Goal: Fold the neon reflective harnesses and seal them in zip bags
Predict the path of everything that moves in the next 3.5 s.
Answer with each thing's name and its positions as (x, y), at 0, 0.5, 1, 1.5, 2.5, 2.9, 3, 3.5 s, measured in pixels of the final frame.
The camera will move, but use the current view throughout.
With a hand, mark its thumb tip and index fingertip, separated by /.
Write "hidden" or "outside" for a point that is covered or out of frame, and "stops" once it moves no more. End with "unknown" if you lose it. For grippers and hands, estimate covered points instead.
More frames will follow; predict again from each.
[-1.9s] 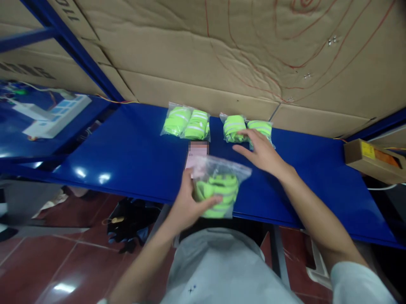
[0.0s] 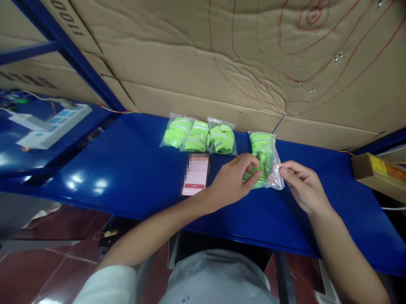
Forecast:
clear zip bag: (265, 168) (257, 175) (254, 175) (259, 178) (267, 173) (270, 180) (271, 185) (260, 181)
neon reflective harness with black buckle: (258, 168) (249, 167) (247, 168) (248, 170) (259, 176) (262, 183) (262, 186) (257, 183)
left hand: (261, 172)/(257, 169) (270, 187)/(260, 190) (268, 197)/(255, 195) (267, 189)/(252, 197) (253, 193)/(253, 162) (248, 195)/(263, 169) (248, 195)/(265, 171) (243, 197)/(253, 163)
right hand: (279, 170)/(275, 171) (263, 190)/(267, 191) (262, 194)/(264, 194) (275, 182)/(277, 188) (279, 184)/(274, 170) (276, 190)/(268, 178) (276, 197)/(265, 182) (263, 191)/(260, 185)

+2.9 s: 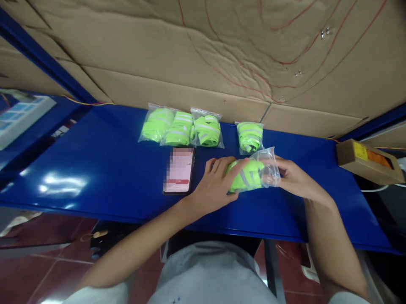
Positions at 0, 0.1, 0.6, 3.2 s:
clear zip bag: (255, 171) (256, 176) (245, 173) (118, 168)
left hand: (234, 188)/(247, 160) (233, 188)/(249, 162) (228, 190)/(236, 155) unknown
right hand: (260, 181)/(253, 169) (260, 188)/(249, 174) (246, 183)/(244, 177) (269, 162)/(262, 162)

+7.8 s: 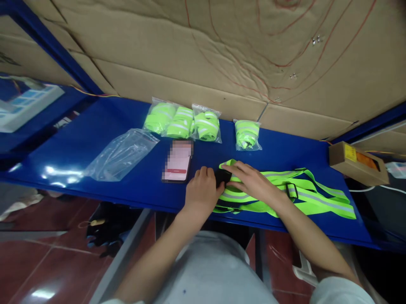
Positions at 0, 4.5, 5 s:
neon reflective harness with black buckle: (279, 191) (213, 187) (218, 188)
right hand: (229, 184)/(221, 167) (391, 182)/(391, 194) (374, 191)/(385, 192)

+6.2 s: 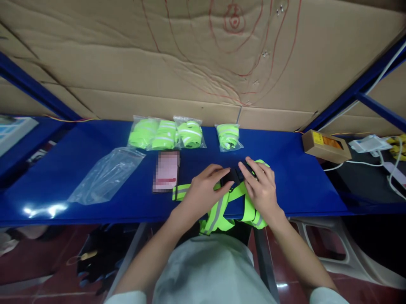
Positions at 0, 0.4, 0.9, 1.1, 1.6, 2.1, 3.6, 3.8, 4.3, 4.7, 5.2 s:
neon reflective harness with black buckle: (228, 198) (227, 198) (219, 206) (224, 207) (217, 209) (218, 223) (230, 195) (229, 192) (228, 166) (229, 176) (230, 184)
left hand: (230, 182)/(230, 171) (228, 182)/(229, 172) (228, 190)/(231, 181) (227, 208)/(227, 185) (195, 207)/(197, 193) (150, 212)/(158, 193) (175, 174)/(177, 161) (172, 180)/(176, 165) (184, 129)/(179, 114) (199, 139)/(200, 133) (207, 131)/(214, 119)
right hand: (249, 176)/(241, 162) (245, 182)/(237, 165) (233, 195)/(225, 176) (238, 195)/(230, 178) (248, 218)/(235, 177) (304, 217)/(301, 215) (292, 184)/(282, 178) (287, 184)/(284, 177) (281, 139)/(281, 141) (252, 147)/(252, 145) (231, 167)/(231, 156)

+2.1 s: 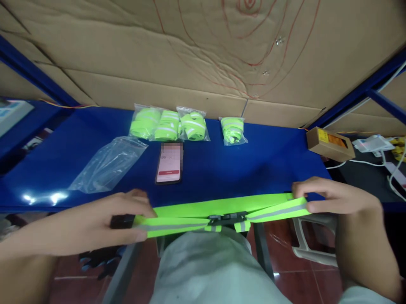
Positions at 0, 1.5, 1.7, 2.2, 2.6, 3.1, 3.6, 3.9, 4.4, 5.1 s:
neon reflective harness with black buckle: (225, 215) (235, 189) (234, 186) (234, 160) (232, 170) (239, 177) (281, 179) (268, 177) (253, 188) (250, 183)
left hand: (157, 203)/(163, 184) (181, 165)/(182, 153) (177, 172)/(181, 156) (190, 119)/(185, 103) (204, 131)/(205, 125) (217, 122)/(222, 110) unknown
right hand: (310, 212)/(307, 211) (297, 180)/(287, 175) (293, 180)/(289, 173) (290, 134)/(288, 137) (258, 142)/(257, 140) (241, 160)/(240, 149) unknown

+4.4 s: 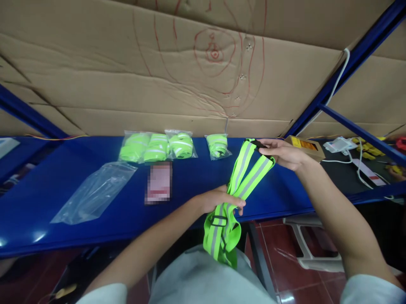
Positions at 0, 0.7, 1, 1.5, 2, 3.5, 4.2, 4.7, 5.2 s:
neon reflective harness with black buckle: (236, 196) (237, 193) (236, 197) (235, 197) (236, 203) (238, 202) (237, 200) (233, 204) (235, 203)
left hand: (245, 205)/(242, 205) (246, 187)/(247, 193) (245, 206)/(251, 202) (246, 197)/(248, 200) (247, 203)/(249, 206) (243, 191)/(251, 206) (245, 207)/(252, 209) (244, 196)/(248, 193) (230, 201)/(231, 189)
right hand: (259, 152)/(253, 145) (246, 157)/(245, 145) (249, 152)/(245, 147) (245, 157)/(245, 146) (248, 159)/(247, 150) (249, 165)/(248, 160) (249, 164)/(250, 158) (238, 175)/(234, 175) (236, 186)/(232, 178)

